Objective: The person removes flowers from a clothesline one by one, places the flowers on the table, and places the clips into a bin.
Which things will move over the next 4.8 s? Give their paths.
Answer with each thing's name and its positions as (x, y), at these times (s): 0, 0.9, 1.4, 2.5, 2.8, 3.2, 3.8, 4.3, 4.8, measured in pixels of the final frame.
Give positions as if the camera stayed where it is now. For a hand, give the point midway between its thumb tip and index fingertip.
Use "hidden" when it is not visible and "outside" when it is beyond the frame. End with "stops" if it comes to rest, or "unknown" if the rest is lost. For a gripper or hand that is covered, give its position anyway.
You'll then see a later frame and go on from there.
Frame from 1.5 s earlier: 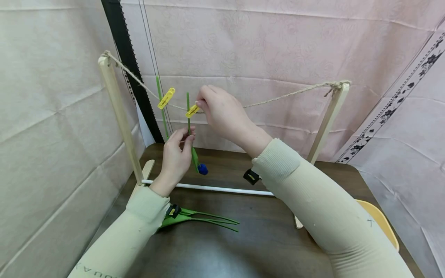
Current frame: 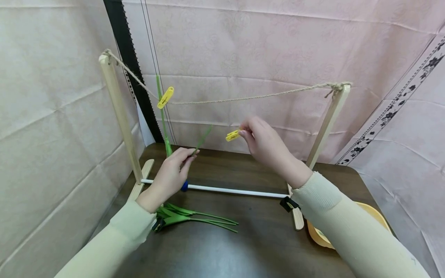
blue tulip: (195, 153) (204, 171) (173, 193) (174, 202) stops
yellow clothespin: (234, 135) (247, 150) (264, 164) (318, 201) (330, 206) (331, 212) (320, 215) (320, 215) hidden
left hand: (194, 156) (202, 174) (207, 195) (205, 212) (204, 214) (203, 216) (206, 220) (206, 192) (169, 141)
right hand: (239, 132) (250, 150) (265, 162) (310, 200) (321, 205) (325, 212) (320, 204) (295, 176) (228, 136)

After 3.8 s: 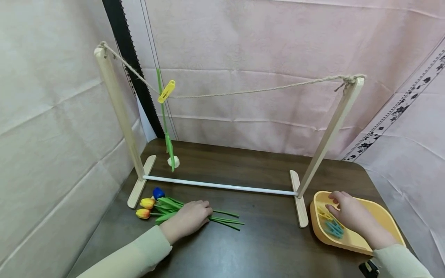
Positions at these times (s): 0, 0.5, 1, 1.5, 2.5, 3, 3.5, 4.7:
yellow clothespin: (167, 91) (167, 91) (167, 91) (167, 91) (163, 96) (163, 98) (161, 98) (162, 72)
left hand: (208, 218) (209, 191) (170, 139) (165, 123) (165, 126) (165, 126) (165, 128) (166, 131)
right hand: (326, 203) (301, 175) (231, 133) (175, 91) (165, 88) (164, 90) (163, 90) (167, 67)

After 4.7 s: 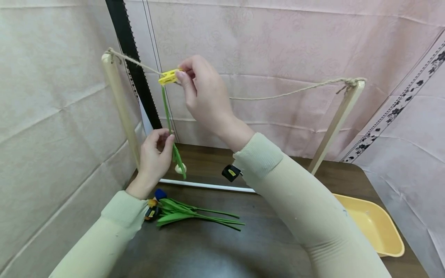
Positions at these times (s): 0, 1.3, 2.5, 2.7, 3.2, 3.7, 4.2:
white tulip: (170, 132) (194, 151) (199, 200) (198, 206) (194, 210) (193, 210) hidden
yellow clothespin: (170, 76) (252, 150) (316, 205) (325, 207) (340, 216) (338, 216) (335, 217)
left hand: (171, 135) (193, 154) (207, 202) (208, 207) (208, 215) (207, 215) unknown
right hand: (176, 72) (255, 151) (310, 199) (318, 202) (337, 212) (336, 217) (335, 218)

